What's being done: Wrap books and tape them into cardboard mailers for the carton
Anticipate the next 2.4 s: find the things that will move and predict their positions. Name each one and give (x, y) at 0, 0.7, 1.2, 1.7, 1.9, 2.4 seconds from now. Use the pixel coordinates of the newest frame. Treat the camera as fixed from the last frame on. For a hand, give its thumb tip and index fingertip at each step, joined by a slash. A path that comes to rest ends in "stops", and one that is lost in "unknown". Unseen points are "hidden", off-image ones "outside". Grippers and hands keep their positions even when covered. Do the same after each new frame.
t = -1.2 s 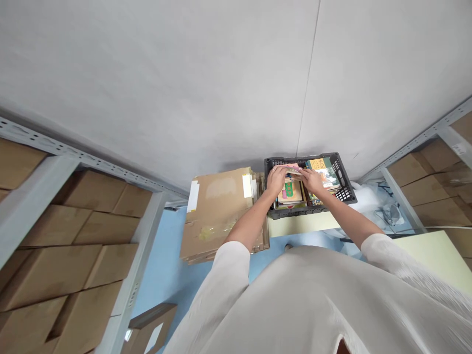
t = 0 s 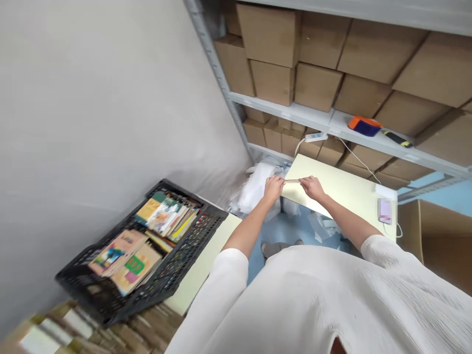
small pink book: (292, 181) (314, 185) (316, 182) (317, 183) (318, 184) (314, 183)
left hand: (285, 183)/(287, 183) (306, 181)/(308, 184) (308, 184)/(311, 186) (308, 185)/(312, 183) (308, 188)/(313, 183) (305, 193)/(308, 190)
right hand: (301, 184)/(298, 180) (322, 189)/(319, 189) (325, 189)/(322, 188) (318, 195)/(316, 191) (317, 198)/(315, 194) (316, 193)/(315, 185)

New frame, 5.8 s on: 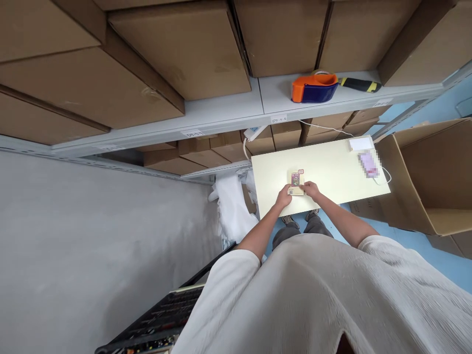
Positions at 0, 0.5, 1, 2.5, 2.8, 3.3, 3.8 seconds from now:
small pink book: (296, 181) (298, 176) (293, 178) (262, 166) stops
left hand: (290, 196)/(293, 184) (296, 178)/(294, 174) (290, 195)/(295, 187) (266, 192)/(266, 175) (266, 201)/(267, 182) (274, 224)/(266, 210) (252, 240)/(244, 228)
right hand: (300, 186)/(303, 186) (303, 178)/(302, 181) (301, 190)/(297, 189) (277, 192)/(270, 178) (284, 197)/(277, 184) (293, 206)/(283, 198) (262, 216)/(255, 212)

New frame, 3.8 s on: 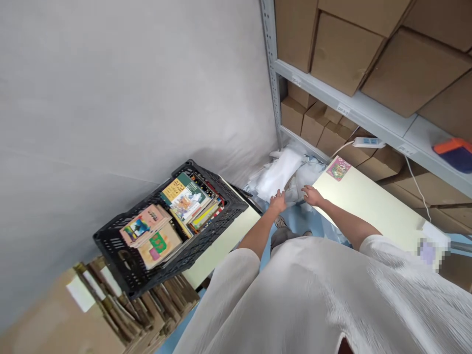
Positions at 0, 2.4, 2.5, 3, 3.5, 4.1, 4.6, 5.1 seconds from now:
translucent white foam sheet: hidden (282, 180) (281, 176) (301, 173) (323, 199) (325, 203) (321, 205) (321, 205)
left hand: (283, 202)/(284, 191) (275, 178)/(277, 178) (276, 176)/(279, 175) (294, 177)/(296, 172) (318, 202)/(322, 195) (326, 210)/(328, 204) (325, 190)/(328, 182) (322, 189)/(327, 178)
right hand: (305, 196)/(301, 189) (280, 174)/(279, 175) (280, 172)/(280, 172) (310, 171)/(312, 167) (347, 209)/(348, 204) (357, 218)/(357, 213) (345, 193)/(344, 191) (337, 181)/(340, 180)

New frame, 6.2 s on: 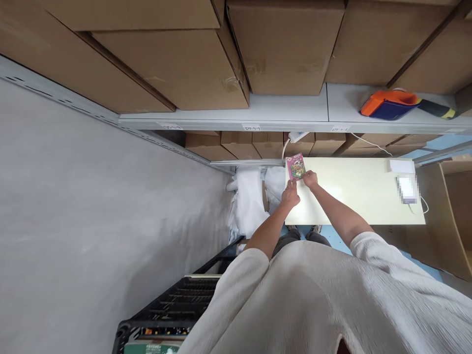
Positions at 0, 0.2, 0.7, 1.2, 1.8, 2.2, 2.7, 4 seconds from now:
small pink book: (296, 167) (303, 168) (323, 175) (322, 196) stops
translucent white foam sheet: (305, 202) (305, 202) (305, 202) (323, 194) (323, 197) (328, 196) (317, 193) (316, 196)
left hand: (298, 198)/(295, 179) (296, 196)/(295, 179) (312, 183)/(310, 179) (317, 202)/(314, 195) (311, 206)/(310, 202) (314, 207)/(312, 200) (312, 210)/(314, 202) (325, 206)/(320, 205)
right hand: (304, 176)/(305, 176) (311, 173)/(313, 174) (330, 181)/(331, 183) (337, 205)/(338, 202) (336, 208)/(338, 206) (343, 204)/(342, 199) (325, 207)/(321, 199) (326, 193)/(326, 200)

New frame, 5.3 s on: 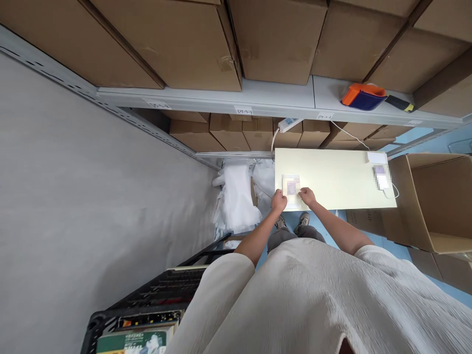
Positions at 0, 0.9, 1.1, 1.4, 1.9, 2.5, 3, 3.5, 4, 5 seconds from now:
small pink book: (291, 186) (301, 178) (303, 177) (299, 173) (285, 159) (288, 163) stops
translucent white foam sheet: (291, 190) (301, 183) (303, 180) (300, 176) (285, 162) (289, 166) stops
left hand: (283, 198)/(284, 193) (293, 190)/(289, 182) (295, 188)/(289, 179) (294, 182)/(289, 176) (286, 177)/(285, 169) (289, 184)/(288, 176) (291, 194)/(290, 184) (299, 219)/(296, 209) (299, 241)/(293, 228) outside
right hand: (299, 194)/(300, 191) (307, 187)/(309, 185) (309, 185)/(311, 184) (306, 182)/(308, 180) (292, 168)/(293, 165) (300, 176)/(299, 174) (305, 189)/(304, 187) (312, 210)/(311, 208) (306, 228)/(304, 226) outside

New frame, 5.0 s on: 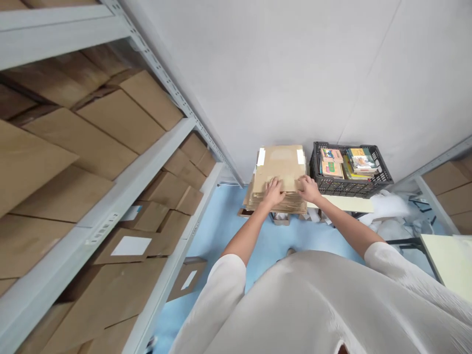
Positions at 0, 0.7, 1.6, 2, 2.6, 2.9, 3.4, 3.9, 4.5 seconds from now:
flat brown cardboard mailer: (280, 168) (277, 166) (305, 155) (389, 172) outside outside outside outside outside
left hand: (284, 192)/(285, 181) (279, 185)/(284, 178) (299, 177)/(309, 168) (372, 190)/(384, 186) outside outside (471, 281)/outside (463, 281)/outside (453, 294)/(460, 293)
right hand: (298, 191)/(298, 180) (296, 186)/(292, 177) (316, 179)/(310, 169) (390, 200)/(385, 187) outside outside outside outside outside

